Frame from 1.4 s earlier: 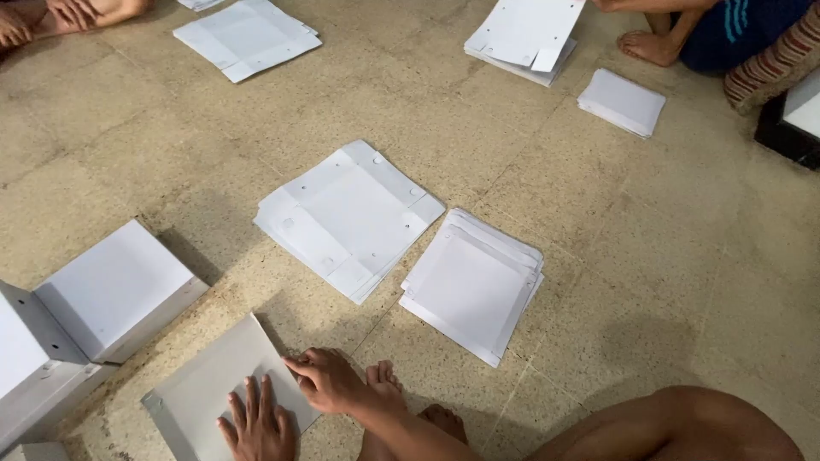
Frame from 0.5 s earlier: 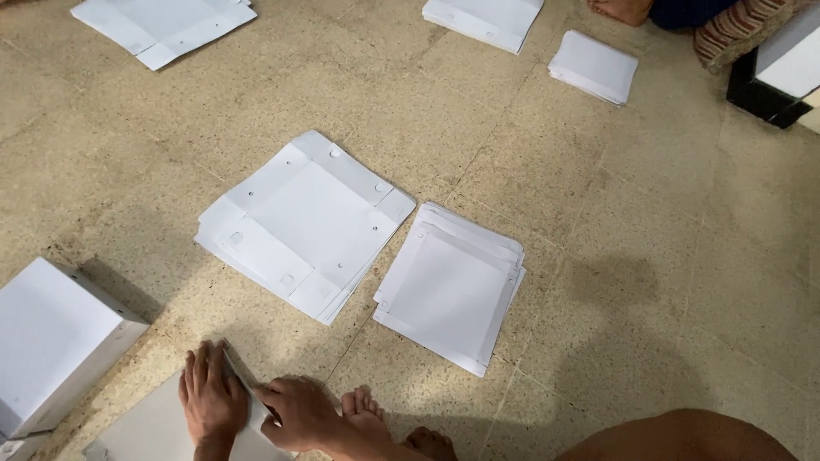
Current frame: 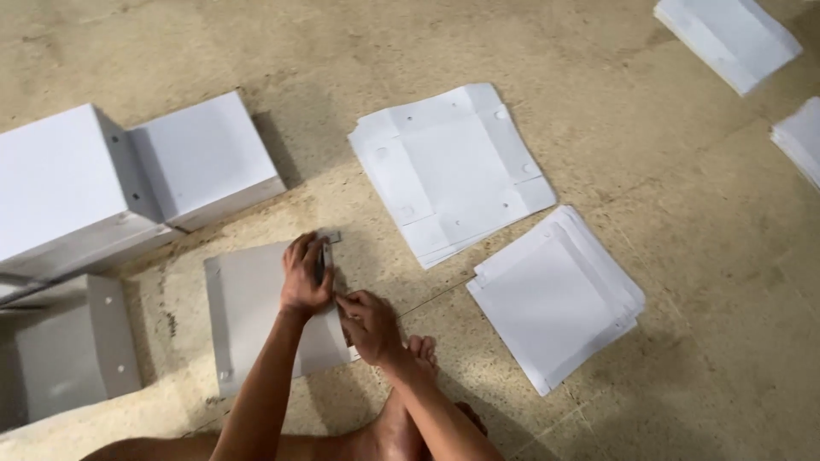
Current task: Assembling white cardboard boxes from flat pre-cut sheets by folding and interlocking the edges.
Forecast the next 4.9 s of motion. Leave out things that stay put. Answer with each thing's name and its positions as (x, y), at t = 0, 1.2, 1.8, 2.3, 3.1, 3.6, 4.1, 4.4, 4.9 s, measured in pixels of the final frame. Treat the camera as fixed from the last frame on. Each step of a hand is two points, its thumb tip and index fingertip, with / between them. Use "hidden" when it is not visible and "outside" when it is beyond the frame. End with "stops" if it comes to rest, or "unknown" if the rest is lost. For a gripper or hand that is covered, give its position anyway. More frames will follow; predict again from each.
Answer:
grey and white cardboard box lid: (275, 315) (264, 321) (271, 310) (269, 307) (254, 316) (251, 319) stops
left hand: (334, 270)/(326, 239) (339, 344)/(331, 320) (326, 337)/(326, 318) (323, 334)/(321, 319) (324, 343)/(323, 326) (323, 339)/(325, 328) (330, 354)/(326, 322) (320, 356)/(328, 329) (323, 352)/(319, 318)
right hand: (344, 320)/(333, 298) (349, 328)/(333, 313) (342, 318)/(345, 317) (329, 286)/(330, 284) (322, 323)/(326, 324) (351, 336)/(339, 333) (328, 357)/(334, 347) (341, 351)/(340, 344) (334, 351)/(335, 344)

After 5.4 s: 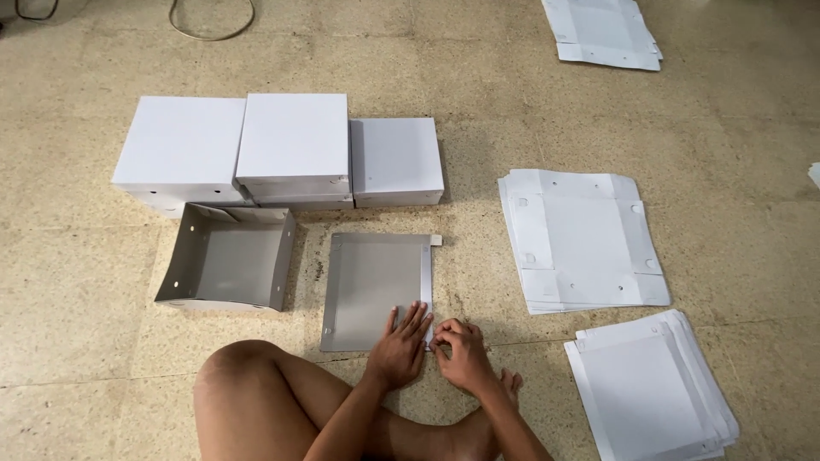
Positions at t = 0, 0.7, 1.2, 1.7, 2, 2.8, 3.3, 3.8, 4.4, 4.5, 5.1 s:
grey and white cardboard box lid: (378, 292) (378, 291) (381, 287) (379, 287) (380, 288) (388, 302) (385, 306) (389, 301) stops
left hand: (426, 343)/(431, 313) (427, 343)/(429, 313) (427, 339)/(431, 308) (427, 336)/(430, 304) (429, 339)/(430, 306) (331, 335)/(340, 324) (349, 335)/(331, 313) (338, 340)/(335, 327) (340, 338)/(339, 316) (341, 334)/(340, 318) (343, 345)/(338, 321)
right hand: (436, 349)/(435, 344) (439, 301)/(440, 301) (436, 247)/(436, 239) (413, 254)/(426, 238) (416, 260)/(427, 234) (425, 324)/(437, 296) (426, 325)/(435, 298) (429, 325)/(439, 298) stops

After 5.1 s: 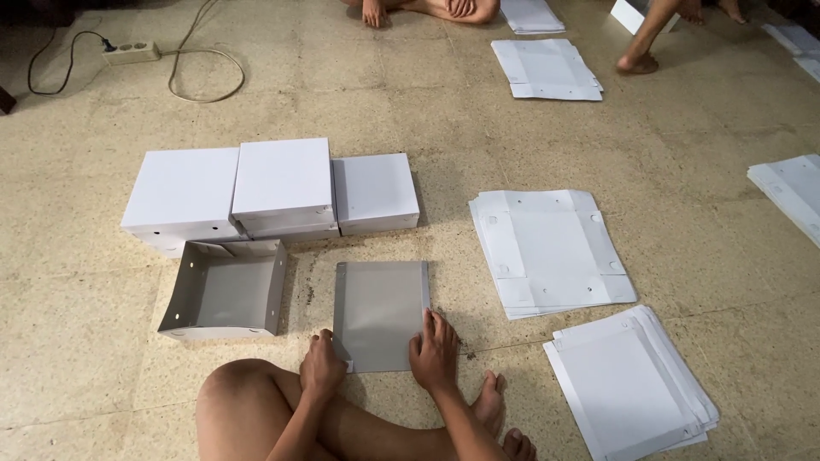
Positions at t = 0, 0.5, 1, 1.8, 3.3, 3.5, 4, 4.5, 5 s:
left hand: (336, 363)/(331, 341) (352, 349)/(350, 349) (364, 353)/(358, 337) (365, 350)/(355, 343) (353, 280)/(351, 274) (353, 278)/(350, 275) (354, 296)/(346, 274) (361, 296)/(353, 273) (362, 291)/(350, 267)
right hand: (417, 335)/(426, 309) (417, 335)/(431, 307) (358, 330)/(357, 320) (348, 304)/(349, 304) (352, 275)/(351, 273) (358, 273)/(356, 269) (454, 294)/(454, 285) (426, 290)/(419, 261) (420, 283)/(428, 256)

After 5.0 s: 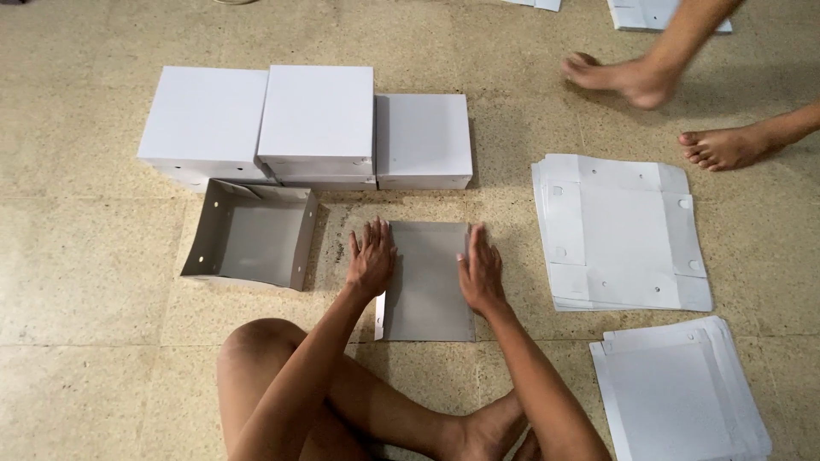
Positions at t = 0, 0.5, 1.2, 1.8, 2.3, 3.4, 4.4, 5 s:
left hand: (395, 252)/(384, 224) (389, 309)/(383, 282) (378, 331)/(386, 288) (375, 332)/(387, 288) (379, 330)/(387, 290) (374, 327)/(373, 334) (371, 311)/(370, 312) (390, 313)/(370, 299)
right hand: (461, 255)/(474, 225) (474, 327)/(476, 297) (471, 342)/(463, 297) (451, 338)/(458, 298) (452, 344)/(459, 310) (468, 350)/(469, 332) (473, 330)/(474, 334) (461, 328)/(483, 310)

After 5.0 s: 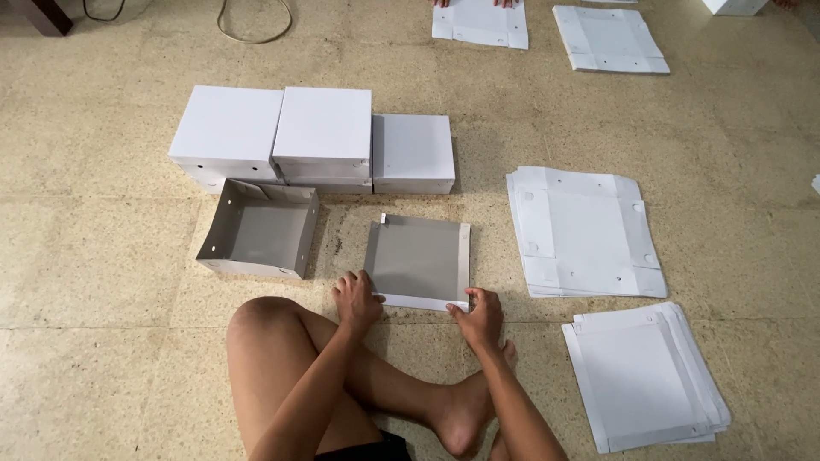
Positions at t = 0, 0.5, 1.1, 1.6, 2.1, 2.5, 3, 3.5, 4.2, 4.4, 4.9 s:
grey and white cardboard box lid: (419, 261) (414, 269) (420, 275) (421, 279) (425, 282) (414, 272) (418, 269) (425, 260) (425, 264) (424, 264) (419, 267)
left hand: (384, 298)/(366, 285) (385, 273)/(390, 264) (361, 239)/(369, 236) (373, 247)/(381, 244) (374, 260)/(378, 261) (425, 344)/(437, 322) (389, 337)/(394, 324) (403, 316)/(402, 316) (384, 305)/(386, 304) (384, 304)/(387, 301) (385, 307)/(373, 283)
right hand: (448, 308)/(467, 293) (456, 287)/(468, 300) (459, 235)/(451, 227) (459, 236)/(453, 232) (455, 252)/(454, 241) (472, 268)/(474, 271) (467, 301)/(474, 291) (473, 291)/(481, 276) (472, 289)/(474, 294) (467, 292)/(470, 294) (456, 301)/(466, 285)

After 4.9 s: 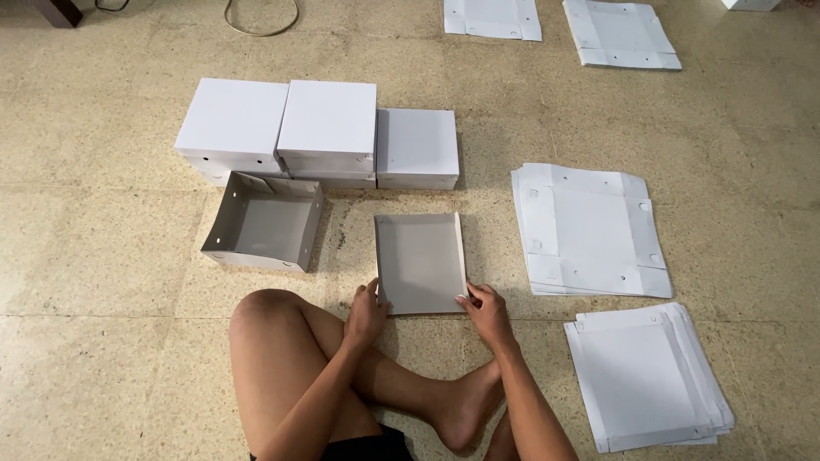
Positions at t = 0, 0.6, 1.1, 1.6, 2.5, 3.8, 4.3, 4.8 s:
left hand: (386, 303)/(374, 279) (381, 303)/(372, 282) (378, 303)/(373, 282) (400, 316)/(377, 280) (367, 313)/(381, 308) (373, 313)/(386, 295) (392, 319)/(388, 327) (415, 340)/(406, 337)
right hand: (457, 298)/(467, 283) (463, 299)/(466, 283) (466, 302)/(466, 284) (463, 302)/(466, 285) (457, 307)/(467, 272) (467, 296)/(468, 279) stops

